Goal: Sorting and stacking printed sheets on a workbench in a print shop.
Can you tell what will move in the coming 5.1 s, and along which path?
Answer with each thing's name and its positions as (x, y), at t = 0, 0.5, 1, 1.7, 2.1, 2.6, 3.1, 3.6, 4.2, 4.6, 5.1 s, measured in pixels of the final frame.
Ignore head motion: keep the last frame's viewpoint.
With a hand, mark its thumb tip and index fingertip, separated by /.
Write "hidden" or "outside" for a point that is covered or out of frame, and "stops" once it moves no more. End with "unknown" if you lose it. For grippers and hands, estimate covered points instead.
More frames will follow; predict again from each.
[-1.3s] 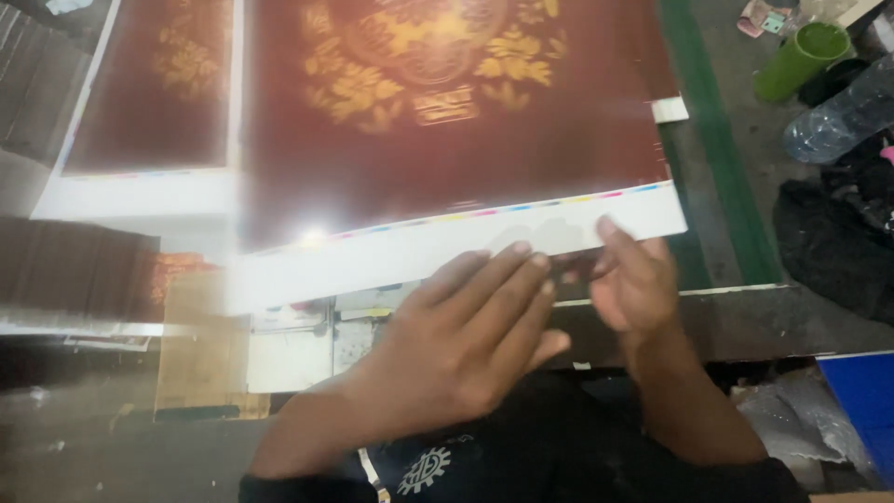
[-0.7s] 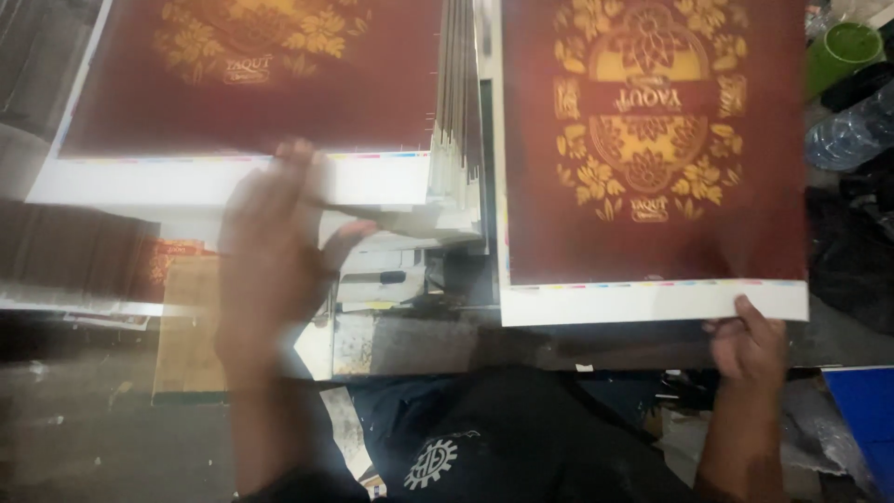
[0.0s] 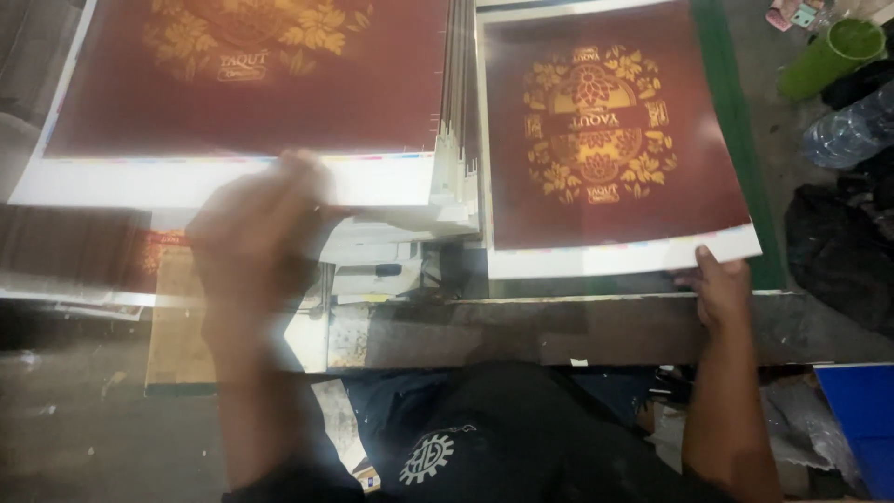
maroon and gold printed sheet: (605, 133) (597, 95) (597, 95) (597, 95) (597, 95) hidden hidden hidden hidden hidden hidden
maroon and gold printed sheet: (249, 77) (241, 67) (447, 97) (635, 127) (634, 172) (600, 134) (593, 96) (593, 96) (593, 96) (593, 96) hidden
maroon and gold printed sheet: hidden (391, 111) (391, 111) (391, 111) (248, 89) (243, 93) (267, 93) (443, 111) (621, 129) (645, 171) (598, 133)
maroon and gold printed sheet: hidden hidden hidden hidden hidden hidden (96, 122) (96, 122) (96, 122) (249, 88) (243, 98)
left hand: (336, 194)/(315, 173) (303, 143)/(304, 151) (583, 275)/(574, 235) (381, 222)/(318, 141) (276, 173)/(291, 155) (327, 222)/(311, 184) (340, 178)/(333, 170) (578, 316)/(575, 262) (362, 235)/(306, 159) (332, 216)/(307, 167) (322, 227)/(301, 188)
right hand: (698, 247)/(694, 240) (694, 259)/(693, 250) (622, 252)/(608, 198) (736, 291)/(742, 279) (755, 318)/(761, 314) (701, 240)/(705, 227) (670, 247)/(679, 233) (611, 251)/(592, 228) (733, 297)/(740, 278) (761, 329)/(766, 315) (699, 256)/(704, 240)

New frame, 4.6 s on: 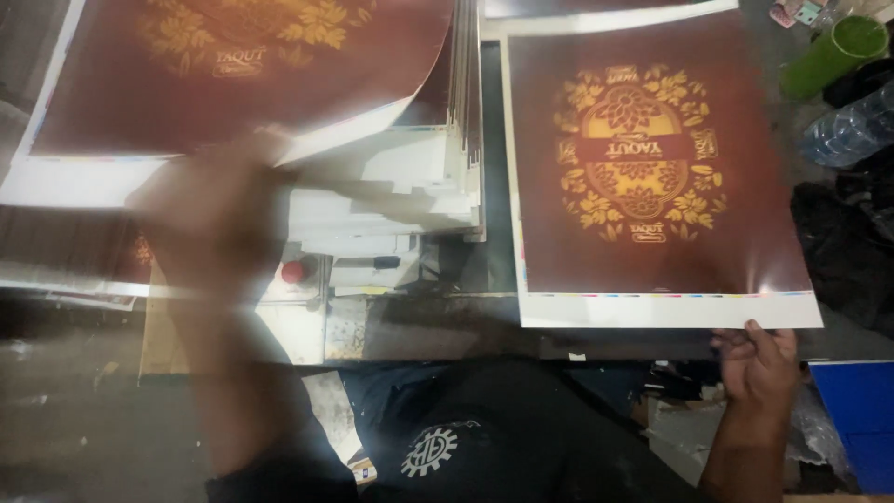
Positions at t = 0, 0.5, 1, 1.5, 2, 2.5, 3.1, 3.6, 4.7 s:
maroon and gold printed sheet: (643, 165) (597, 127) (597, 84) (597, 84) (597, 84) (597, 84) hidden hidden hidden
maroon and gold printed sheet: (240, 77) (233, 87) (282, 78) (455, 93) (591, 122) (645, 163) (591, 128) (588, 68) hidden
maroon and gold printed sheet: hidden hidden (65, 100) (65, 100) (65, 100) (231, 79) (233, 91) (179, 12) (664, 137)
maroon and gold printed sheet: hidden hidden hidden hidden hidden hidden hidden (399, 138) (294, 47)
left hand: (327, 211)/(300, 161) (316, 222)/(294, 182) (368, 186)/(350, 172) (571, 315)/(566, 247) (363, 223)/(299, 162) (295, 174)/(290, 165) (346, 222)/(326, 191) (322, 177)/(324, 166) (344, 190)/(339, 154)
right hand: (752, 322)/(756, 307) (691, 250)/(696, 234) (658, 247)/(654, 234) (608, 231)/(591, 208) (686, 274)/(689, 256) (749, 317)/(753, 306) (680, 239)/(683, 227) (646, 233)/(642, 223) (760, 322)/(772, 300)

